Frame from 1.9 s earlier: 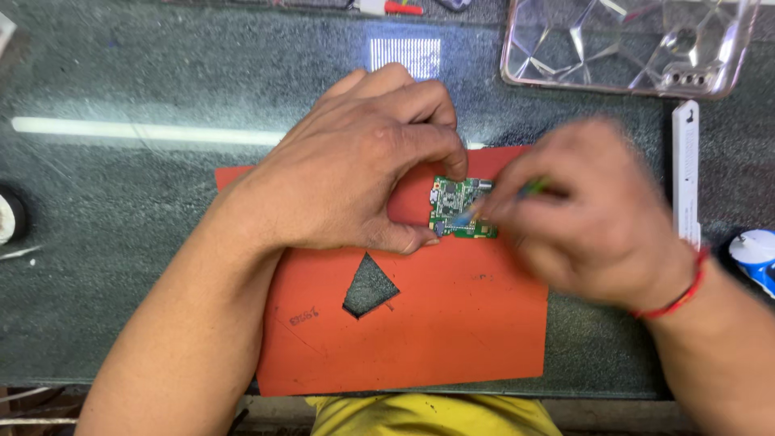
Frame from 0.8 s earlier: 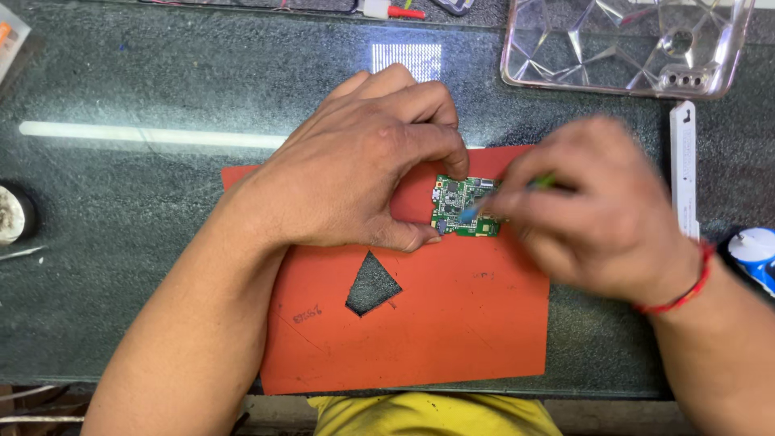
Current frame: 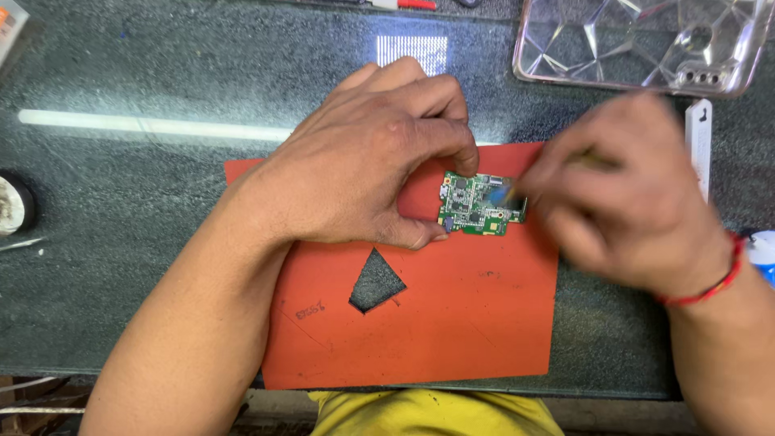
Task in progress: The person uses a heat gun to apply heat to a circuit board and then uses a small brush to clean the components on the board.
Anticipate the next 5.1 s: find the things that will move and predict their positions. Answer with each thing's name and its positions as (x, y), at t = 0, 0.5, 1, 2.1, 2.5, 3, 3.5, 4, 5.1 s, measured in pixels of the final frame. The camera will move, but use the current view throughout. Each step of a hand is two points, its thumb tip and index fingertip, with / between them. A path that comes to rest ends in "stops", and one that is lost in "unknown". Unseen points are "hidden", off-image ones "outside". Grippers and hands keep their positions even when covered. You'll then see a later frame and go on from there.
small blue, yellow and green toothbrush: (539, 179) (522, 191) (529, 181) (534, 180) (540, 176) (537, 177) (532, 180) (531, 190) (561, 158)
right hand: (548, 199)/(532, 195) (532, 212)/(514, 205) (536, 201)/(523, 198) (542, 195)/(523, 191) (543, 188)/(525, 186) (544, 196)/(527, 189) (534, 197)/(520, 191) (534, 209)/(521, 202) (555, 167)/(543, 159)

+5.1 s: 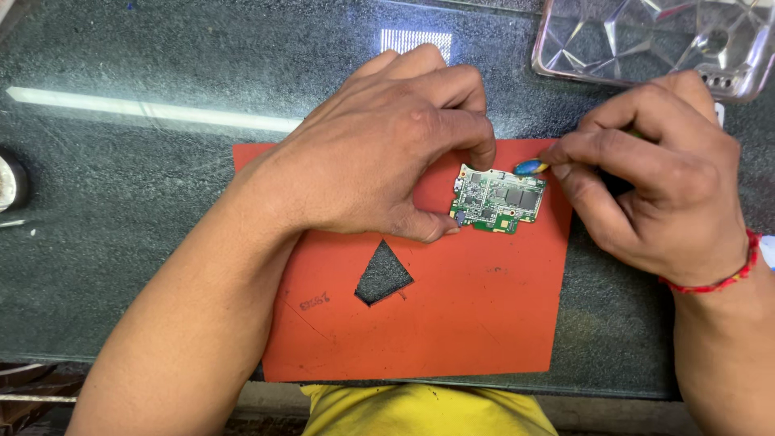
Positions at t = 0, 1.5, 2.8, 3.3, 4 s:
small blue, yellow and green toothbrush: (574, 156) (560, 177) (529, 205) (535, 187) (586, 148)
right hand: (567, 165)/(557, 156) (559, 193)/(545, 180) (531, 219)/(516, 215) (541, 205)/(524, 194) (585, 166)/(570, 151)

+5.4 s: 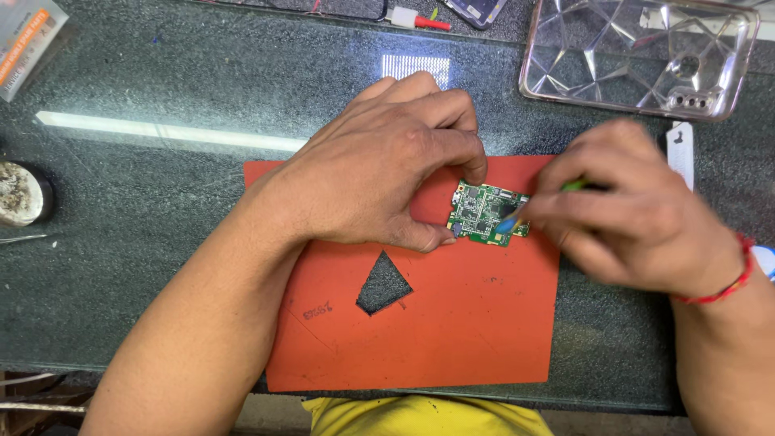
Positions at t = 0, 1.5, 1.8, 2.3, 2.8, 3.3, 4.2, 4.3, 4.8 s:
small blue, yellow and green toothbrush: (545, 203) (580, 175) (557, 163) (562, 157) (559, 165) (549, 162) (539, 164) (535, 166) (542, 162)
left hand: (436, 242)/(466, 180) (431, 243)/(466, 179) (435, 246)/(467, 180) (435, 270)/(457, 180) (443, 265)/(455, 184) (434, 262)/(441, 191) (430, 262)/(434, 191) (429, 263)/(432, 192) (431, 255)/(434, 183)
right hand: (552, 226)/(536, 216) (589, 204)/(564, 191) (559, 171)/(544, 160) (562, 160)/(551, 145) (555, 166)/(547, 157) (549, 166)/(541, 156) (543, 175)/(539, 159) (543, 175)/(537, 160) (547, 170)/(548, 153)

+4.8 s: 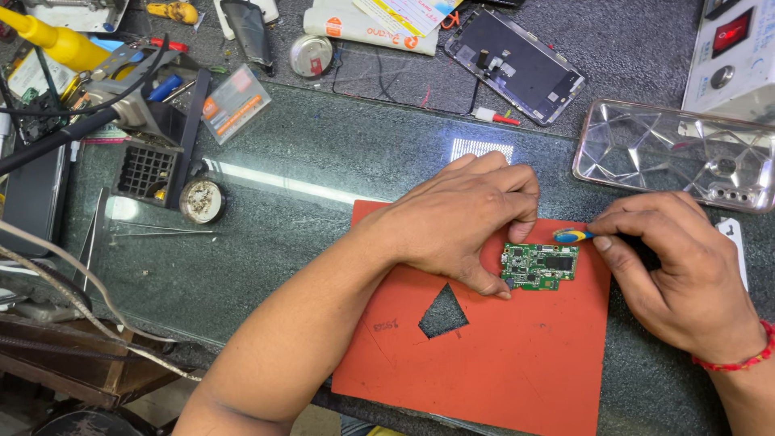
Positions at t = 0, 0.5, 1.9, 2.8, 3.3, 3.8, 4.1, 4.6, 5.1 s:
small blue, yellow and green toothbrush: (596, 234) (597, 231) (597, 228) (598, 228) (597, 229) (597, 230) (593, 234) (616, 237) (589, 256)
right hand: (601, 241)/(601, 226) (601, 238)/(599, 228) (607, 234)/(603, 221) (605, 234)/(602, 221) (603, 237)/(600, 224) (605, 237)/(602, 223) (602, 237)/(598, 226) (615, 247)/(598, 236) (596, 279)/(572, 270)

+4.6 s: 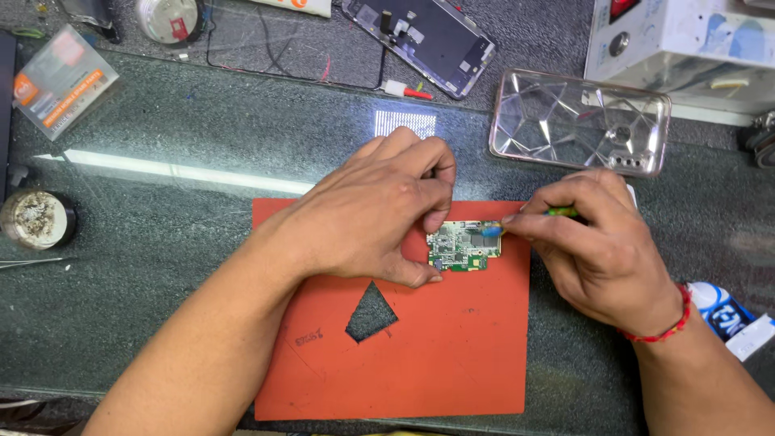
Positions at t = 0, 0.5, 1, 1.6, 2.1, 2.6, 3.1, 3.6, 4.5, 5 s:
small blue, yellow and green toothbrush: (530, 222) (507, 242) (531, 221) (496, 254) (484, 230) (505, 230) (507, 227) (477, 237) (485, 250) (521, 234)
green circuit board: (464, 245) (464, 245) (465, 243) (465, 245) (459, 249) (457, 253) (460, 249) (456, 254) stops
left hand: (428, 282)/(415, 232) (426, 286)/(431, 221) (431, 284)/(438, 219) (427, 285)/(439, 218) (426, 288)/(445, 210) (424, 290)/(443, 218) (428, 284)/(441, 218) (423, 289)/(443, 217) (423, 288)/(438, 225) (425, 295)/(431, 232)
right hand: (531, 231)/(515, 223) (515, 264)/(492, 259) (545, 239)/(520, 229) (511, 273)/(485, 268) (485, 237)/(461, 240) (506, 238)/(489, 238) (511, 237)/(487, 234) (488, 249)/(461, 243) (482, 261)/(479, 265) (535, 243)/(510, 242)

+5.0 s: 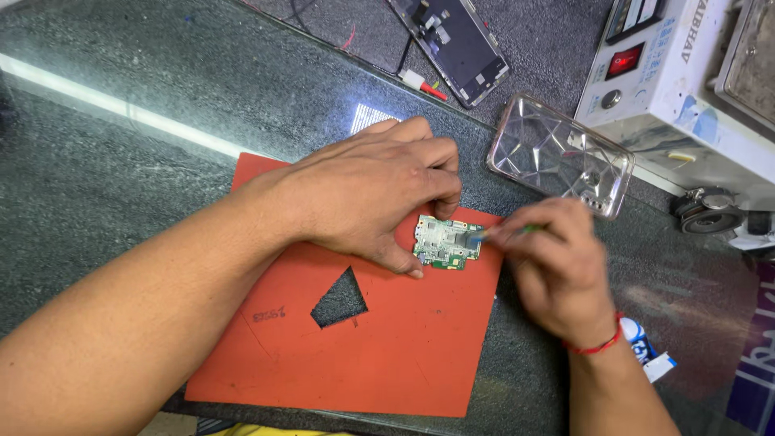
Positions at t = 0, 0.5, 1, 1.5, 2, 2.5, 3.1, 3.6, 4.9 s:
small blue, yellow and green toothbrush: (506, 234) (515, 238) (490, 254) (490, 253) (501, 250) (505, 246) (526, 227) (521, 230) (497, 232)
green circuit board: (447, 242) (446, 245) (444, 245) (453, 241) (466, 234) (475, 228) (476, 229) hidden (458, 240)
left hand: (412, 276)/(430, 216) (407, 279)/(434, 219) (407, 276)/(429, 219) (416, 263)/(442, 206) (425, 262)/(451, 201) (432, 250)/(457, 196) (434, 237)/(458, 195) unknown
right hand: (515, 245)/(496, 239) (506, 245)/(502, 242) (497, 271)/(485, 267) (490, 265)/(483, 266) (492, 250)/(489, 256) (490, 246)/(493, 255) (497, 244)/(502, 253) (499, 235)/(487, 237) (484, 234)/(478, 236)

